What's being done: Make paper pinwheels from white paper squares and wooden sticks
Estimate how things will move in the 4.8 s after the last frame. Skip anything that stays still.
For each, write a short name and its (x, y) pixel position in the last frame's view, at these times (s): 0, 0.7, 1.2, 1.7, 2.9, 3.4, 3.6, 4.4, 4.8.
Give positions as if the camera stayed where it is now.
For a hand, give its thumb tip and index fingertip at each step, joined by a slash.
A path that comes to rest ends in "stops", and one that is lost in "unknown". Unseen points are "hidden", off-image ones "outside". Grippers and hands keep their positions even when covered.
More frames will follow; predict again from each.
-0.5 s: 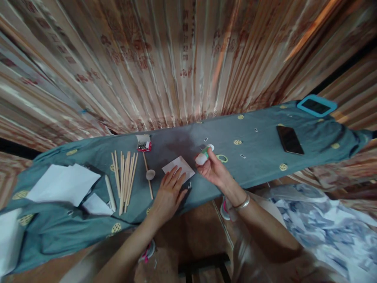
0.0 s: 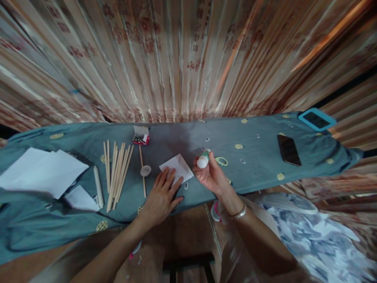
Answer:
green and white glue stick: (204, 159) (202, 167) (200, 168) (192, 168) (196, 171) (193, 170) (192, 170) (195, 173) (195, 169)
white pinwheel paper square: (177, 171) (186, 180) stops
left hand: (181, 196)/(183, 180) (188, 206)/(191, 187) stops
right hand: (207, 150)/(201, 157) (191, 173)/(193, 171) (188, 176)/(191, 174) (184, 177)/(192, 178) (186, 182)/(194, 181) (184, 179)/(192, 179) (183, 180)/(190, 179) (187, 182)/(194, 181) (186, 179)/(194, 178)

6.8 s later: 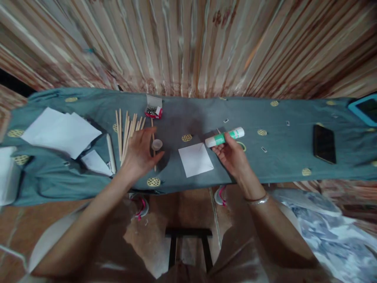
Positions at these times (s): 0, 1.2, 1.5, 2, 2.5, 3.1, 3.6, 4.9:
green and white glue stick: (225, 137) (202, 140) (202, 140) (200, 142) (184, 130) (185, 135) stops
translucent glue stick cap: (157, 145) (181, 144) (181, 145) (182, 146) (169, 137) (172, 140) stops
white pinwheel paper square: (196, 160) (196, 160) (196, 160) (196, 160) (196, 160) (196, 158) (199, 159) (203, 164)
left hand: (164, 150)/(160, 131) (185, 151)/(182, 141) (185, 151)/(182, 142) (185, 149)/(184, 143) (175, 140)/(175, 133) (200, 176)/(200, 168) (196, 174)/(196, 173) (199, 183)/(203, 180)
right hand: (224, 132)/(221, 139) (207, 136)/(205, 139) (208, 136)/(203, 140) (203, 136)/(200, 143) (204, 147)/(203, 145) (212, 165)/(202, 158) (211, 174)/(204, 159) (204, 174)/(203, 175)

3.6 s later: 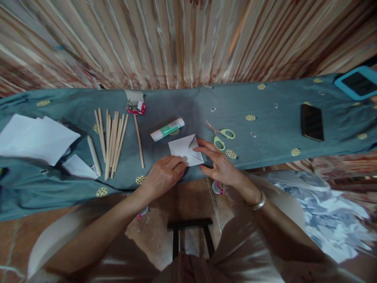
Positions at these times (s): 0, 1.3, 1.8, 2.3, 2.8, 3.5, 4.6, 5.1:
left hand: (184, 167)/(185, 167) (188, 176)/(193, 173) (189, 174)/(192, 171) (188, 173)/(193, 171) (189, 172)/(194, 171) (188, 172)/(195, 169) (189, 171)/(195, 171) (189, 174)/(194, 173)
right hand: (201, 166)/(192, 152) (193, 167)/(193, 167) (195, 164)/(195, 168) (196, 165)/(195, 167) (196, 163)/(194, 164) (197, 166)/(188, 165) (196, 165)/(192, 162) (195, 165)/(194, 169)

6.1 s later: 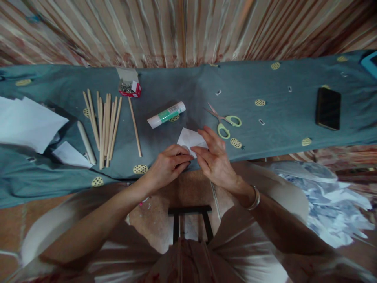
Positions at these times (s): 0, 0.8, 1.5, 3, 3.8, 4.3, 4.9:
left hand: (189, 162)/(196, 162) (189, 161)/(196, 160) (188, 161)/(196, 160) (188, 160)/(188, 159) (186, 165)/(186, 165) (188, 167)/(191, 161) (187, 167)/(193, 161)
right hand: (199, 154)/(190, 152) (204, 152)/(195, 150) (199, 156)/(189, 153) (206, 156)/(194, 150) (198, 155)/(198, 157) (195, 151)/(193, 154) (194, 150)/(192, 153)

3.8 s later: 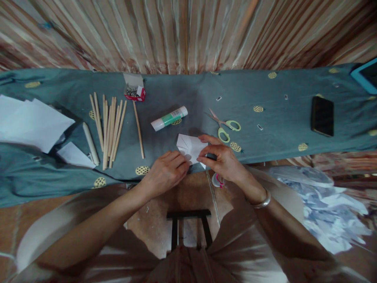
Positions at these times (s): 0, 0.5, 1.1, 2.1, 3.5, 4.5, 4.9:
left hand: (188, 167)/(187, 167) (189, 169)/(193, 163) (189, 168)/(194, 163) (189, 168)/(193, 164) (187, 162)/(188, 159) (185, 165)/(184, 166) (187, 167)/(193, 162)
right hand: (199, 157)/(199, 160) (196, 153)/(194, 156) (196, 152)/(193, 155) (194, 155)/(190, 157) (205, 153)/(195, 151) (199, 156)/(197, 157) (194, 153)/(193, 156)

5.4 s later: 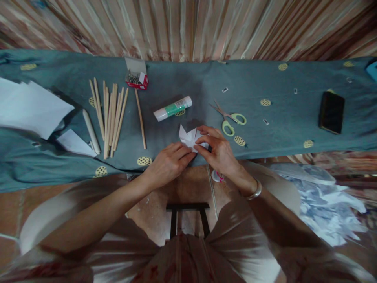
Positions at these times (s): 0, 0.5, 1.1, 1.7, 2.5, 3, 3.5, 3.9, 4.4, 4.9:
left hand: (190, 159)/(194, 156) (190, 159)/(194, 156) (191, 158)/(194, 155) (190, 158)/(194, 154) (190, 156)/(190, 153) (180, 145)/(185, 135) (184, 145)/(187, 144) (187, 143)/(188, 142) stops
right hand: (196, 145)/(195, 147) (196, 145)/(195, 147) (200, 149)/(190, 147) (210, 143)/(199, 137) (210, 144)/(203, 143) (211, 143)/(204, 142) (213, 142)/(206, 141) (205, 147)/(198, 145) stops

